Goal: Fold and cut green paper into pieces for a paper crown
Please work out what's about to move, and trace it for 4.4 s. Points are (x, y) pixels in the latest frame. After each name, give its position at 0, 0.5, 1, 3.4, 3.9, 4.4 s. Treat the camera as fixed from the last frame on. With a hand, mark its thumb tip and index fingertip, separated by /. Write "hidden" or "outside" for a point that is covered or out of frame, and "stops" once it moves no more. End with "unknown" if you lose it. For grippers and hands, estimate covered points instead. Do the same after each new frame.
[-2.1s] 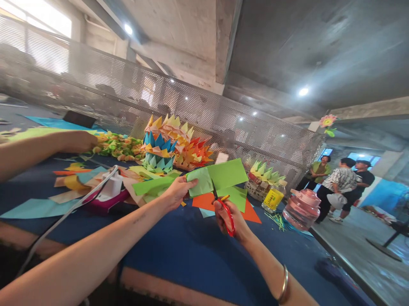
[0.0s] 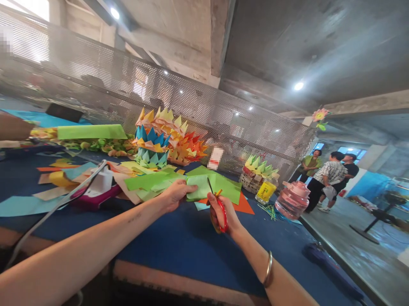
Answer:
red-handled scissors: (217, 207) (216, 203) (214, 203) hidden (256, 220) (256, 220)
pale green paper square: (199, 186) (197, 188) (196, 189) hidden (186, 175) (186, 176)
bright green paper sheet: (224, 187) (224, 187) (224, 187) hidden (197, 197) (196, 202)

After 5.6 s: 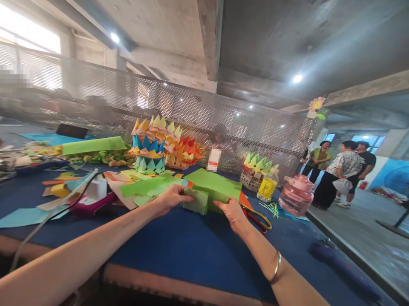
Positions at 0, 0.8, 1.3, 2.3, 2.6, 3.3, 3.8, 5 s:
bright green paper sheet: (216, 201) (215, 203) (213, 206) (211, 201) (209, 200) (210, 195) (198, 199) (211, 202)
right hand: (212, 201)/(212, 196) (209, 204)/(206, 199) (204, 206)/(201, 195) (203, 202)/(205, 199) (213, 196)/(216, 193) (207, 207)/(204, 207) (202, 202)/(196, 184) (203, 207)/(202, 203)

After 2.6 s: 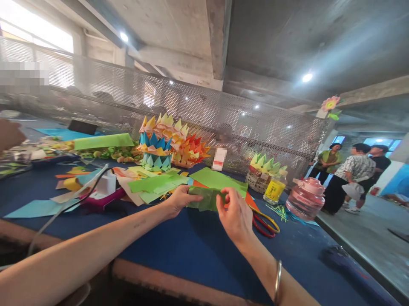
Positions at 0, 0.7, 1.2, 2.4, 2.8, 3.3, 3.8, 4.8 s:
bright green paper sheet: (216, 200) (217, 195) (205, 199) (219, 202) (223, 193) (224, 193) (223, 197) (216, 191)
right hand: (221, 197)/(223, 194) (214, 207)/(211, 207) (210, 202)/(204, 183) (210, 207)/(209, 203) (214, 200)/(212, 198) (214, 200)/(214, 197) (214, 199)/(214, 199) (242, 196)/(240, 195)

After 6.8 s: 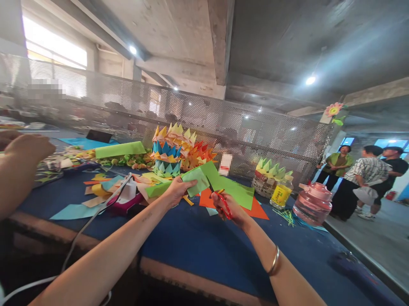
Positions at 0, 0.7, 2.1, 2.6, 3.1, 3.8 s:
red-handled scissors: (221, 202) (220, 204) (220, 201) (205, 201) (199, 196) (190, 190)
pale green paper square: (195, 181) (195, 181) (200, 190) (182, 191) (168, 189) (166, 188)
bright green paper sheet: (210, 174) (211, 175) (215, 181) (196, 180) (183, 177) (179, 174)
left hand: (200, 182)/(198, 179) (200, 183)/(197, 180) (206, 192)/(204, 189) (188, 192)/(186, 188) (173, 191)/(173, 187) (171, 190)/(171, 186)
right hand: (210, 193)/(214, 200) (208, 194)/(213, 202) (209, 195)/(214, 204) (194, 193)/(201, 203) unknown

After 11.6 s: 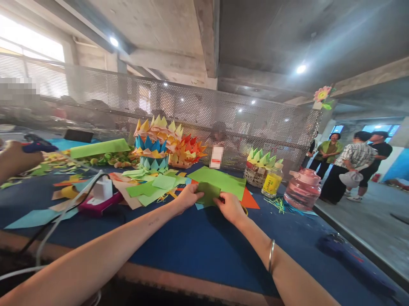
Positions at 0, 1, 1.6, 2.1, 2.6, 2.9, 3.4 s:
bright green paper sheet: (208, 194) (207, 190) (209, 190) (208, 190) (203, 186) stops
small bright green paper square: hidden hidden hidden hidden (238, 180) (241, 193) (240, 193)
left hand: (209, 196)/(210, 192) (208, 188)/(209, 187) (210, 189)/(211, 187) (208, 187)/(208, 187) (204, 185)/(205, 185) stops
right hand: (212, 198)/(217, 203) (214, 193)/(218, 199) (214, 193)/(218, 200) (215, 192)/(220, 200) (241, 186)/(243, 185) (246, 194)/(248, 192) (240, 188)/(242, 185)

